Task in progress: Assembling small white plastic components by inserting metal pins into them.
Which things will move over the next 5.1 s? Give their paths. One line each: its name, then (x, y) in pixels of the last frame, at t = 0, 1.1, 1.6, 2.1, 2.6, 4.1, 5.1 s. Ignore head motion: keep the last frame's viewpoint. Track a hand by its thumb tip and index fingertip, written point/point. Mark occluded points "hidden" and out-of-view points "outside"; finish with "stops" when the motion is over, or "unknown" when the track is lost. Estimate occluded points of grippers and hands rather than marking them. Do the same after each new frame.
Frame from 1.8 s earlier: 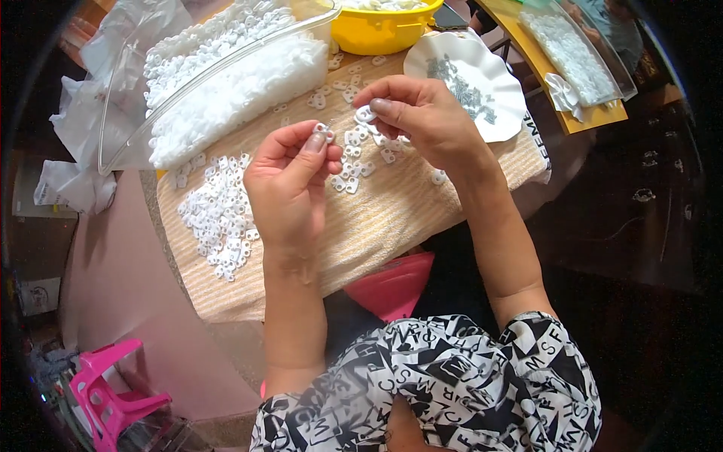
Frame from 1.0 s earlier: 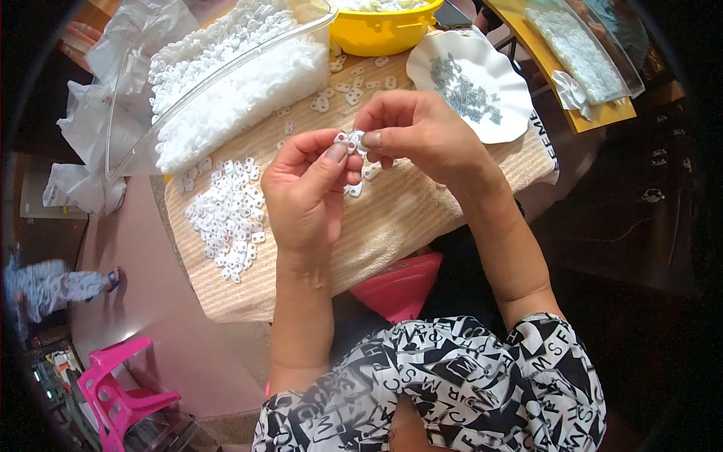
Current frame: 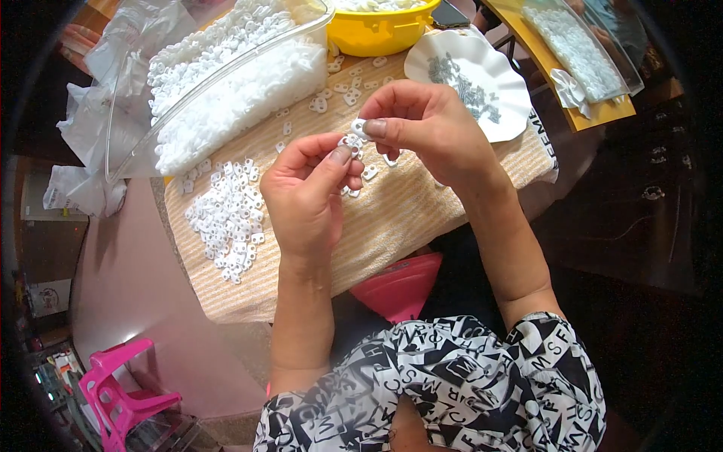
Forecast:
white plastic two-hole insert: (349, 145) (354, 157) (350, 157) (349, 121) hidden hidden hidden
white oval plastic housing: (361, 129) (356, 146) (351, 152) (352, 116) hidden hidden hidden
left hand: (342, 150)/(341, 136) (361, 164)/(349, 131) (359, 164)/(344, 140) (338, 142)/(324, 106) (381, 202)/(371, 181) (350, 352)/(348, 344) unknown
right hand: (370, 127)/(366, 123) (364, 143)/(363, 144) (359, 149)/(358, 150) (364, 110)/(358, 105) outside (524, 355)/(522, 344) (520, 327)/(524, 319)

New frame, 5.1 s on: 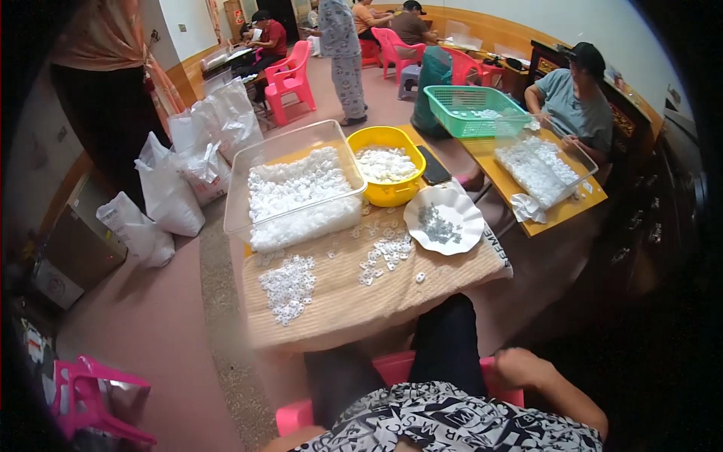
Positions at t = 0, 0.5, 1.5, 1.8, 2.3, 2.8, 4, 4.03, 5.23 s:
right hand: (490, 384)/(496, 379) (431, 376)/(434, 370) (444, 367)/(441, 359) (444, 369)/(442, 360) (452, 363)/(450, 353) (456, 225)/(454, 216) (441, 222)/(437, 217) (441, 220)/(438, 215) (379, 241)/(377, 247)

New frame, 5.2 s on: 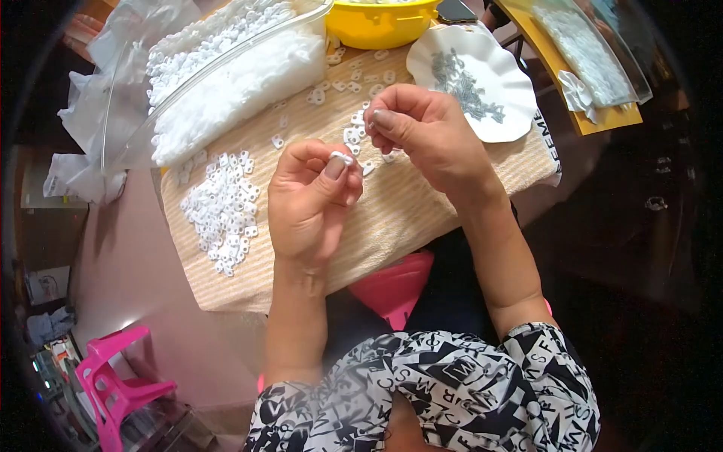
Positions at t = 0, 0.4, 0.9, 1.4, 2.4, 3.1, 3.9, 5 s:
white plastic two-hole insert: (341, 158) (350, 155) (353, 158) (345, 153) (301, 144) (326, 151) (343, 154) (347, 158)
white oval plastic housing: hidden hidden hidden hidden hidden (378, 105) (351, 132) (356, 140)
small metal spring pin: (368, 122) (352, 143) (353, 152) (346, 149) (303, 139) (328, 145) (345, 147) hidden
left hand: (334, 164)/(328, 153) (339, 161)/(340, 147) (348, 162)/(345, 153) (341, 156)/(340, 149) (298, 151)/(294, 139) (318, 158)/(318, 143) (332, 158)/(335, 144) (338, 161)/(344, 151)
right hand: (375, 114)/(371, 123) (358, 132)/(355, 144) (359, 145)/(358, 151) (356, 141)/(351, 146) (422, 87)/(413, 80) (388, 107)/(380, 100) (364, 127)/(357, 125) (367, 132)/(355, 127)

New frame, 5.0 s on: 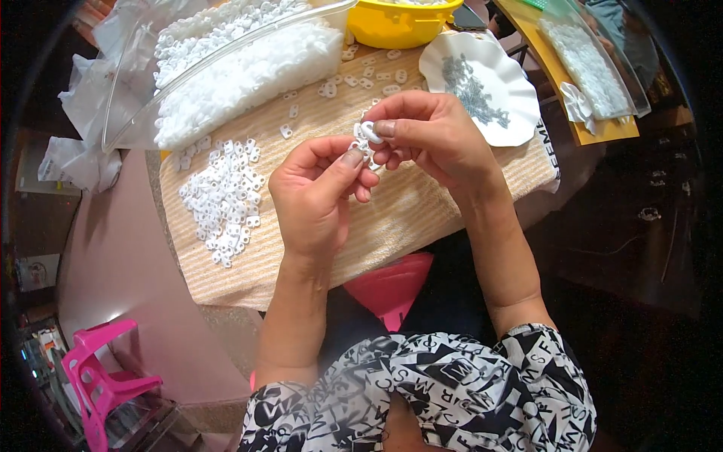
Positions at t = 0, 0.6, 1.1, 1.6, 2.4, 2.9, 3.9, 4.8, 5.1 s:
white plastic two-hole insert: (360, 150) (361, 149) (366, 155) (362, 172) (363, 142) hidden hidden hidden hidden
white oval plastic housing: (371, 132) (366, 133) (368, 141) (364, 163) (367, 136) hidden hidden hidden hidden
left hand: (351, 153)/(357, 143) (354, 153)/(356, 143) (366, 159)/(360, 137) (369, 186)/(360, 141) (323, 149)/(344, 118) (352, 144)/(344, 130) (351, 137)/(349, 123) (359, 119)/(358, 113) (353, 128)/(356, 111)
right hand: (382, 125)/(370, 120) (381, 135)/(370, 126) (377, 139)/(373, 135) (375, 159)/(374, 155) (379, 130)/(373, 128) outside (472, 73)/(467, 68) (477, 73)/(478, 72) (478, 79)/(475, 73)

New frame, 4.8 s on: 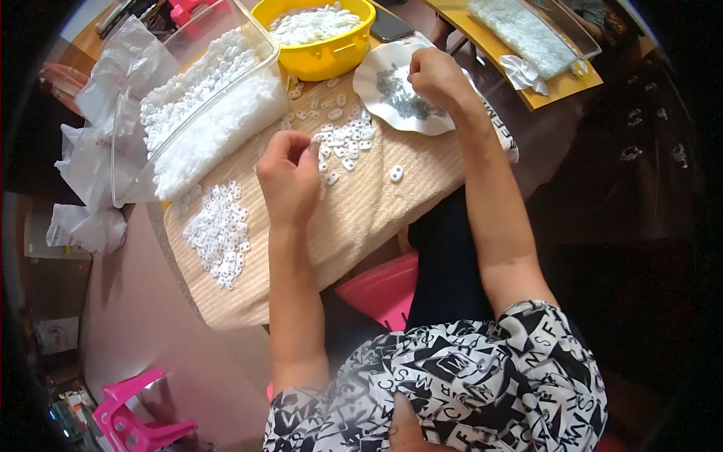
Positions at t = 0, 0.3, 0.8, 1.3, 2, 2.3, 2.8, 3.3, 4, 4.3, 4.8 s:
white plastic two-hole insert: hidden hidden (304, 145) (308, 146) (304, 149) (298, 149) (301, 152) (313, 148) (315, 147) (318, 149) (308, 150)
small metal spring pin: hidden hidden hidden hidden hidden hidden (412, 83) (380, 86) (318, 140) (319, 143) (310, 147)
left hand: (313, 146)/(311, 141) (307, 155)/(307, 141) (303, 151)/(299, 140) (297, 155)/(296, 140) (297, 155)/(298, 141) (295, 155)/(293, 138) (299, 153)/(295, 145) (308, 152)/(304, 144) (312, 148)/(312, 142) (316, 150)/(314, 144) (310, 150)/(310, 147)
right hand: (411, 76)/(413, 75) (411, 82)/(408, 77) (352, 97)/(349, 102) (411, 70)/(407, 67) (408, 82)/(398, 76) (419, 84)/(411, 81) (415, 75)/(413, 77) (383, 82)/(381, 84) (322, 132)/(320, 136) (322, 135)/(322, 139) (317, 141)/(317, 145)

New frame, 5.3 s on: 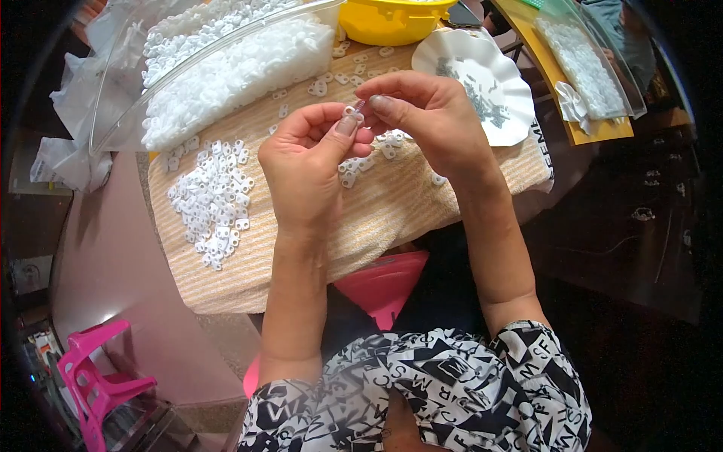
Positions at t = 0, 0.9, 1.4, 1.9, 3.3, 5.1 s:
white plastic two-hole insert: (354, 114) (349, 123) (333, 114) (282, 111) (351, 121) (354, 140)
white oval plastic housing: hidden hidden hidden hidden (382, 92) (362, 128)
small metal spring pin: (358, 106) (352, 117) (337, 109) (286, 104) (355, 114) hidden
left hand: (348, 116)/(348, 107) (349, 122)/(349, 118) (326, 118)/(324, 106) (276, 119)/(274, 104) (344, 124)/(344, 110) (353, 146)/(344, 110)
right hand: (376, 100)/(362, 94) (360, 111)/(359, 112) (420, 78)/(412, 68) (416, 99)/(404, 87) (396, 82)/(385, 89) (374, 126)/(365, 117)

